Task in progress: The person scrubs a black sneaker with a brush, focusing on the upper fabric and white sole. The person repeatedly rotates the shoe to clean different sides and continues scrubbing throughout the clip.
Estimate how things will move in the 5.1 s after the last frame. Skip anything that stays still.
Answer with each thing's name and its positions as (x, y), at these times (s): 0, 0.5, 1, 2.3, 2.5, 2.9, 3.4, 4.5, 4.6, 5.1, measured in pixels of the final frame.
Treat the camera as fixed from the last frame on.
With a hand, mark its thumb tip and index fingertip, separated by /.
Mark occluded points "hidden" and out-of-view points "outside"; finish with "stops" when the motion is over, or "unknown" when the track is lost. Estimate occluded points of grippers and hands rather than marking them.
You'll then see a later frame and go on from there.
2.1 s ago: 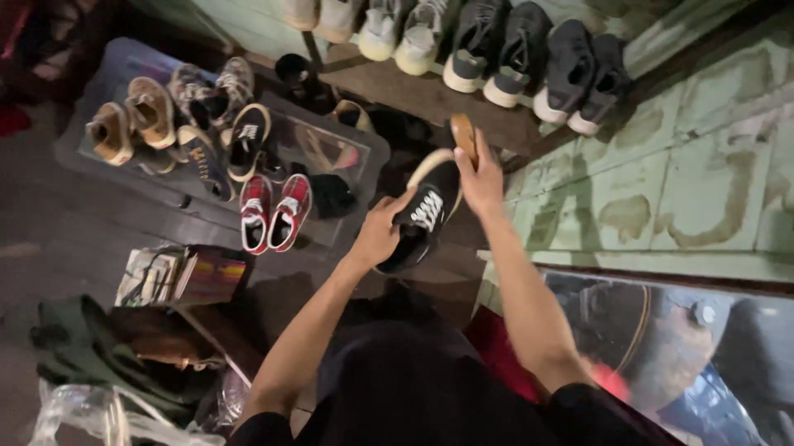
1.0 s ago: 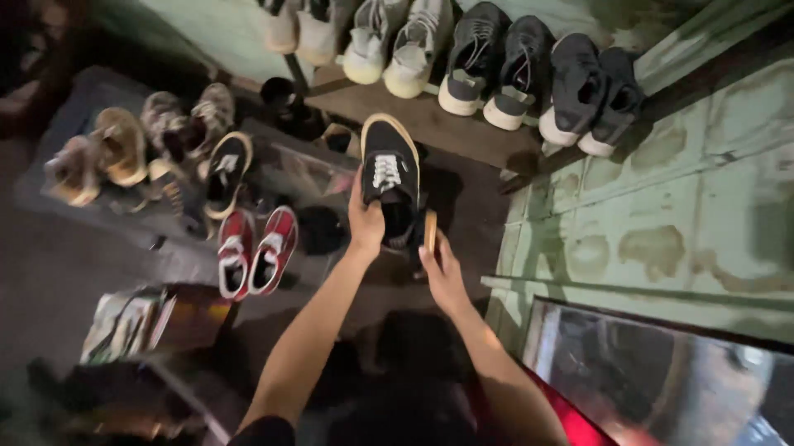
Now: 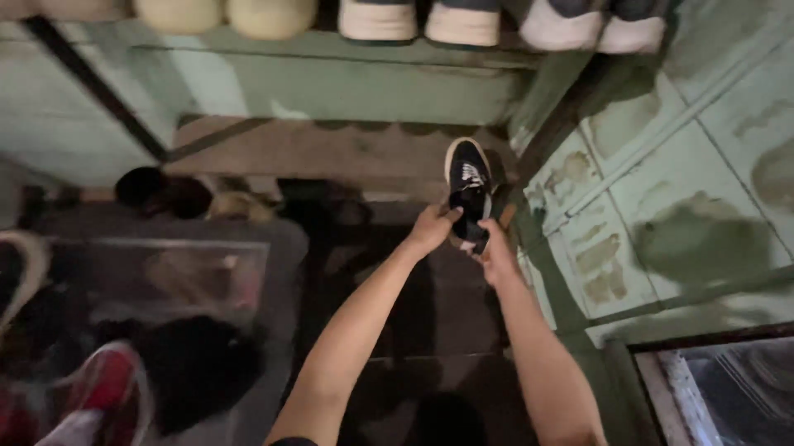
black sneaker with white laces: (469, 192) (461, 189) (442, 190) stops
black sneaker with white laces: (17, 285) hidden hidden outside hidden hidden hidden hidden hidden hidden
wooden shoe brush: (501, 223) (498, 233) (495, 229) hidden hidden outside hidden hidden hidden hidden
left hand: (459, 211)/(456, 197) (464, 229)/(448, 198) (442, 218)/(438, 198) outside outside unknown
right hand: (480, 219)/(472, 226) (496, 225)/(487, 236) (485, 218)/(477, 227) outside outside outside unknown

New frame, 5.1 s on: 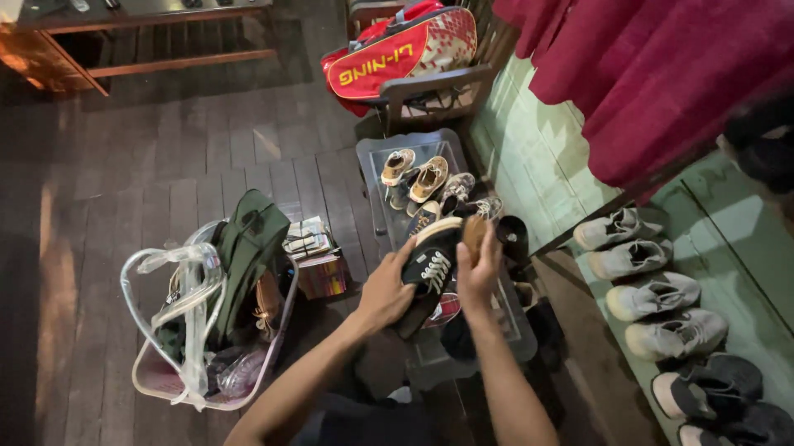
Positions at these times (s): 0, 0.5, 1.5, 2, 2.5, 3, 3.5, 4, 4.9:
black sneaker with white laces: (429, 273) (424, 270) (465, 329) (525, 351) (510, 356) (510, 355) (514, 361) (532, 373) (530, 382)
wooden shoe brush: (474, 237) (493, 230) (542, 340) (544, 357) (599, 394) (574, 391) (549, 379) (582, 392) (634, 399)
left hand: (410, 286)/(411, 237) (406, 280)/(413, 238) (442, 316)/(467, 285) (487, 338)/(509, 327) (497, 357)/(508, 348) (498, 351)/(503, 346) (498, 351)/(513, 343) (504, 353)/(512, 327) (513, 362)/(533, 343)
right hand: (457, 246)/(485, 221) (472, 246)/(513, 228) (523, 335)/(569, 343) (534, 368)/(577, 368) (566, 394)/(607, 388) (564, 407)/(602, 386) (533, 391)/(567, 372) (556, 390)/(604, 391) (619, 400)/(663, 410)

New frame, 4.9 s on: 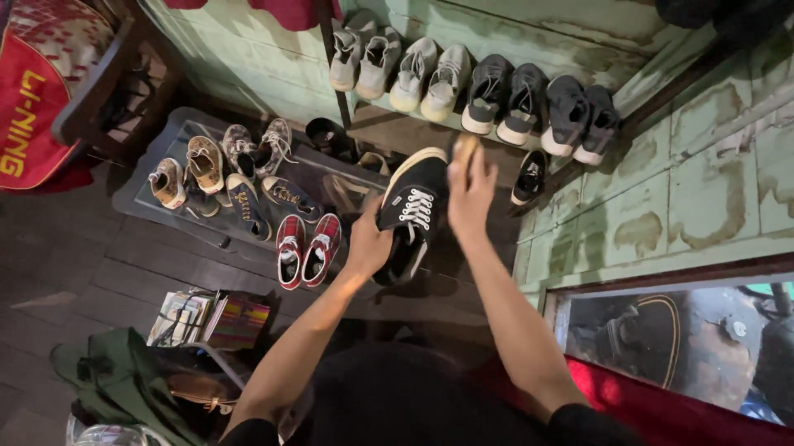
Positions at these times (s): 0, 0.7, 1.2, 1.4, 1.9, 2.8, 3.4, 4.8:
black sneaker with white laces: (411, 216) (406, 221) (413, 202) (403, 193) (395, 197) (409, 198) (392, 194) (400, 192)
wooden shoe brush: (463, 155) (476, 198) (504, 208) (496, 212) (452, 224) (445, 200) (449, 219) (421, 180)
left hand: (389, 217)/(387, 193) (377, 225)/(392, 179) (358, 221)/(345, 184) (369, 215)/(370, 203) (370, 191)/(376, 175) (382, 181)/(387, 170) (366, 179)/(371, 167) (403, 181)/(397, 163)
right hand: (456, 165)/(480, 143) (451, 211)/(483, 180) (472, 210)/(500, 188) (467, 213)/(496, 197) (449, 233)/(461, 208) (442, 213)/(456, 178) (450, 234)/(456, 201) (419, 201)/(432, 163)

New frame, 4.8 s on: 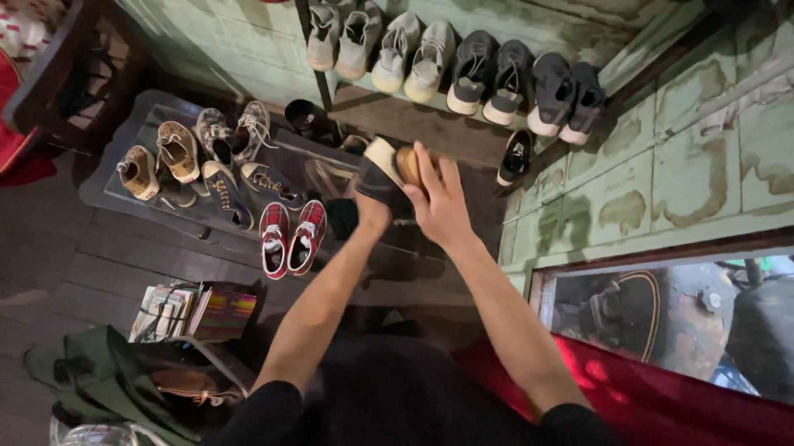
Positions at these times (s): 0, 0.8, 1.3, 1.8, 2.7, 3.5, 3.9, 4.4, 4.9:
black sneaker with white laces: (386, 180) (363, 168) (371, 170) (362, 176) (328, 152) (297, 149) (293, 151) (289, 146) (301, 157)
wooden shoe brush: (408, 167) (445, 200) (426, 180) (432, 197) (370, 166) (319, 142) (323, 168) (303, 147) (324, 162)
left hand: (389, 168)/(382, 150) (343, 151)/(332, 137) (361, 162)/(349, 147) (351, 161)/(339, 147) (315, 144)/(310, 129) (303, 144)/(294, 132) (281, 138)/(280, 130) (270, 133)/(281, 127) (293, 146)/(291, 135)
right hand: (407, 189)/(419, 149) (440, 214)/(450, 182) (420, 197)/(438, 168) (426, 211)/(440, 183) (365, 178)/(379, 150) (314, 155)/(329, 126) (320, 185)/(331, 152) (301, 167)/(309, 131) (319, 176)/(335, 147)

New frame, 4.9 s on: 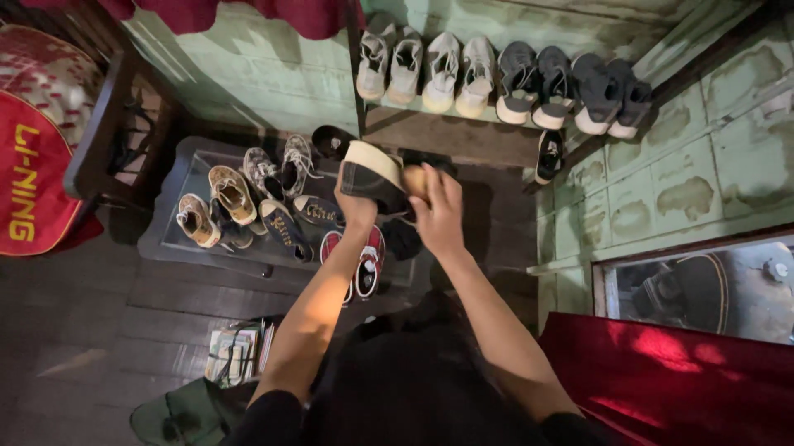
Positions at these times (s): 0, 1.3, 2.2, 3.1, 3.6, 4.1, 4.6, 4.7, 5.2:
black sneaker with white laces: (373, 180) (470, 160) (492, 187) (527, 204) (517, 186) (495, 203) (476, 186) (479, 185) (423, 178)
wooden shoe brush: (416, 182) (524, 224) (566, 228) (569, 208) (588, 193) (545, 218) (552, 217) (559, 209) (556, 219)
left hand: (366, 170)/(361, 159) (441, 134)/(446, 121) (486, 182)/(476, 151) (506, 204)/(515, 185) (470, 212)/(461, 218) (462, 198)/(460, 173) (459, 195)/(457, 156) (458, 200)/(459, 160) (400, 169)/(393, 151)
right hand: (412, 197)/(427, 166) (516, 232)/(534, 206) (556, 231)/(562, 217) (538, 217)/(566, 193) (555, 189)/(591, 171) (517, 225)/(546, 193) (538, 225)/(560, 190) (544, 216)/(572, 181) (543, 231)/(563, 187)

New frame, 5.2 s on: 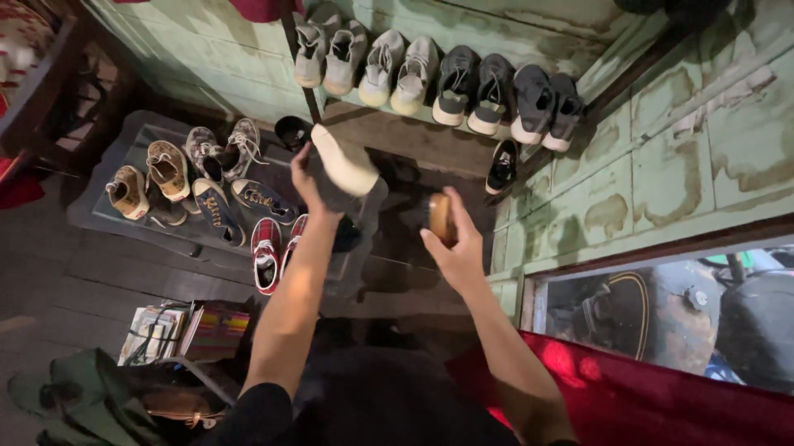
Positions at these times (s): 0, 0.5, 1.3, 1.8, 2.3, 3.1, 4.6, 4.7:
black sneaker with white laces: (340, 171) (359, 172) (405, 185) (403, 172) (391, 178) (395, 204) (348, 191) (331, 179)
wooden shoe brush: (438, 219) (426, 228) (424, 138) (431, 165) (408, 186) (410, 172) (375, 104) (362, 126)
left hand: (315, 159)/(311, 140) (345, 161)/(326, 142) (390, 176)/(390, 168) (393, 175)/(396, 162) (376, 166)/(382, 165) (388, 189)/(391, 185) (343, 182)/(348, 176) (323, 171)/(332, 160)
right hand: (425, 230)/(448, 188) (411, 240)/(441, 200) (419, 158)/(443, 126) (421, 186)/(446, 152) (406, 207)/(424, 164) (408, 192)/(427, 154) (370, 113)/(394, 87) (353, 141)/(378, 117)

